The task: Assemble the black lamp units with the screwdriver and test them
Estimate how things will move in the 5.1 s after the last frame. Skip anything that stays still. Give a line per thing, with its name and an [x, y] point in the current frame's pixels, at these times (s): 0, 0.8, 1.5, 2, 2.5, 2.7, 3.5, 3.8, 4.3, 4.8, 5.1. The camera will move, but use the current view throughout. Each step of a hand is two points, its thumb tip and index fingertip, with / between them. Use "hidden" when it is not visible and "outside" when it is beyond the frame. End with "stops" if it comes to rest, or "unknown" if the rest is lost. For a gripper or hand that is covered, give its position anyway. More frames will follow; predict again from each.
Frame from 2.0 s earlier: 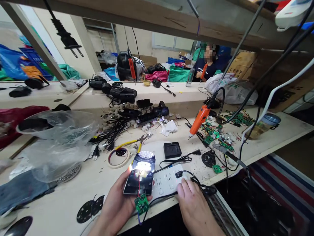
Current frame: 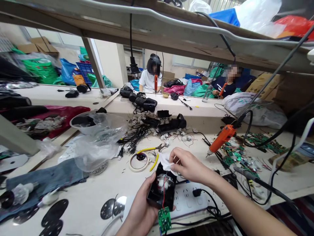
black lamp housing: [162, 188] [165, 187] [171, 191] [167, 188] [171, 188] [170, 188] [166, 187] [169, 189] [169, 188] [160, 183] [158, 180]
crumpled white tissue: [166, 163] [171, 165] [174, 167] [174, 168] [173, 169] [173, 167] [173, 163] [172, 165] [175, 168] [173, 162] [186, 152]
green circuit board with power cord: [164, 220] [165, 219] [168, 222] [163, 217] [167, 219] [166, 218] [163, 216] [165, 219] [164, 218] [159, 210] [157, 204]
lamp motor and LED module with disc: [164, 183] [166, 182] [173, 185] [168, 182] [172, 184] [171, 183] [168, 180] [171, 182] [171, 182] [162, 177] [159, 175]
left hand: [159, 174]/[165, 175] [161, 172]/[166, 175] [168, 174]/[170, 176] [163, 173]/[167, 175] [169, 174]/[171, 174] [167, 174]/[170, 173] [163, 172]/[168, 174] [165, 173]/[170, 175] [165, 173]/[169, 176] [158, 170]/[166, 174] [153, 170]/[165, 173]
right hand: [173, 167]/[170, 164] [180, 168]/[168, 164] [175, 167]/[177, 170] [180, 167]/[169, 160] [177, 170]/[168, 161] [178, 169]/[167, 159] [174, 166]/[168, 159] [175, 167]/[168, 161] [180, 167]/[167, 157] [183, 164]/[170, 150] [193, 147]/[184, 142]

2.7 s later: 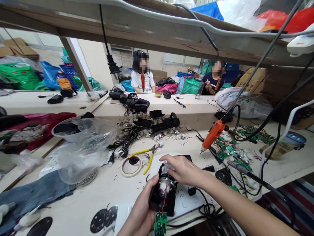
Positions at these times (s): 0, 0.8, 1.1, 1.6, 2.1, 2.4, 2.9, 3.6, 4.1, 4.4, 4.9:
black lamp housing: [164, 191] [160, 190] [163, 193] [162, 191] [153, 187] [151, 184] [151, 178] [149, 175] [155, 177] [157, 178] [157, 178]
crumpled white tissue: [166, 168] [166, 165] [164, 167] [167, 170] [166, 163] [179, 152] [190, 146] stops
green circuit board with power cord: [160, 224] [157, 222] [159, 225] [158, 224] [152, 217] [151, 210] [155, 204] [159, 195] [165, 188] [157, 192] [159, 191]
lamp motor and LED module with disc: [165, 186] [162, 183] [164, 185] [164, 185] [155, 180] [152, 178] [151, 173] [149, 171] [154, 173] [157, 177] [158, 177]
left hand: [160, 177]/[163, 176] [155, 176]/[161, 177] [158, 176]/[164, 178] [158, 176]/[162, 179] [150, 173]/[159, 177] [146, 174]/[158, 176] [143, 171]/[153, 171] [141, 169]/[150, 168] [146, 171]/[154, 171] [149, 172]/[157, 171] [150, 172]/[157, 171]
right hand: [171, 170]/[160, 161] [168, 168]/[161, 161] [168, 169]/[160, 163] [173, 168]/[159, 159] [176, 164]/[162, 152] [186, 146]/[176, 142] [182, 185]/[175, 174] [165, 204]/[163, 195] [175, 185]/[168, 182] [166, 187]/[158, 186] [167, 186]/[160, 185]

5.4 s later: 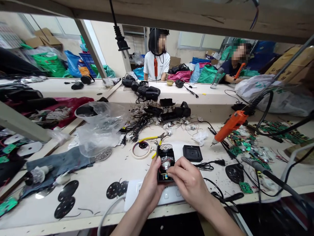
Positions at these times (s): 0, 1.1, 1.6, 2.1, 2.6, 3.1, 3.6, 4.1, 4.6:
black lamp housing: [165, 165] [158, 158] [161, 161] [161, 161] [161, 161] [162, 156] [162, 157] stops
green circuit board with power cord: [166, 176] [161, 171] [163, 173] [164, 174] [165, 173] hidden hidden hidden hidden
lamp motor and LED module with disc: [166, 163] [158, 158] [161, 161] [162, 160] [162, 160] [162, 157] [162, 156] [161, 158] [160, 159]
left hand: [161, 156]/[165, 154] [162, 170]/[159, 154] [166, 174]/[156, 150] [168, 170]/[155, 150] [171, 169]/[152, 150] [168, 167]/[159, 149] [165, 166]/[164, 160] [169, 168]/[163, 157] [166, 174]/[162, 162]
right hand: [172, 171]/[166, 173] [172, 186]/[174, 174] [183, 173]/[177, 172] [179, 172]/[175, 175] [175, 170]/[172, 171] [177, 171]/[173, 166] [174, 173]/[168, 166] [172, 174]/[171, 165] [170, 181]/[164, 177]

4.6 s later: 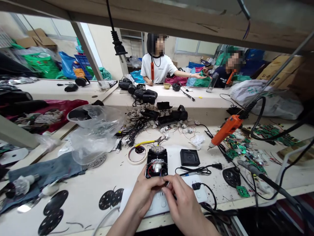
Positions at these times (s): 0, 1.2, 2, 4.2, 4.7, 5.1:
black lamp housing: [157, 164] [162, 176] [162, 178] [172, 162] [171, 172] [169, 181]
green circuit board with power cord: hidden hidden hidden hidden [171, 184] [167, 198]
lamp motor and LED module with disc: [158, 165] [162, 171] [164, 172] [170, 160] [172, 168] [171, 180]
left hand: [163, 180]/[159, 168] [169, 186]/[166, 171] [169, 185]/[168, 171] [183, 178]/[173, 158] [177, 182]/[175, 167] [169, 177]/[169, 175]
right hand: [168, 188]/[161, 185] [181, 168]/[176, 168] [174, 167]/[168, 166] [179, 161]/[176, 161] [185, 168]/[176, 168] [187, 180]/[178, 186]

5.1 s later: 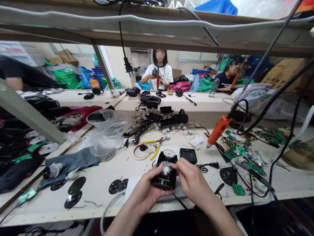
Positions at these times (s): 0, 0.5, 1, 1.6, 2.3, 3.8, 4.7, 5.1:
black lamp housing: [166, 170] [169, 173] [160, 166] [152, 170] [154, 183] [160, 155] [170, 150] [175, 146]
green circuit board with power cord: [163, 183] [164, 192] [156, 189] [152, 190] hidden [160, 176] [170, 156] hidden
lamp motor and LED module with disc: [167, 169] [166, 175] [157, 175] [154, 177] [155, 185] [162, 163] [188, 150] [188, 150]
left hand: [165, 166]/[166, 166] [165, 175]/[164, 163] [154, 177]/[158, 169] [150, 179]/[156, 169] [152, 185]/[158, 170] [155, 151]/[166, 158] [166, 146]/[163, 144] [188, 151]/[184, 138]
right hand: [181, 170]/[173, 174] [177, 184]/[170, 189] [167, 183]/[160, 185] [164, 185]/[154, 186] [166, 194]/[157, 195] [171, 164]/[168, 168] [196, 153]/[193, 157] [196, 153]/[192, 156]

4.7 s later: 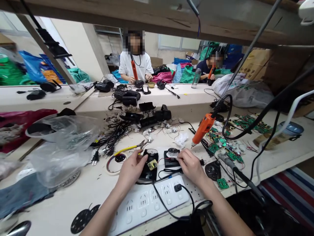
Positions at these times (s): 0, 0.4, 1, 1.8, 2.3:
left hand: [147, 154]/[144, 151] [173, 156]/[167, 142] [176, 160]/[171, 142] [172, 160]/[170, 143] [171, 163]/[170, 145]
right hand: [180, 157]/[178, 162] [180, 157]/[177, 161] [182, 159]/[178, 164] [178, 160]/[175, 165] [192, 151]/[191, 149]

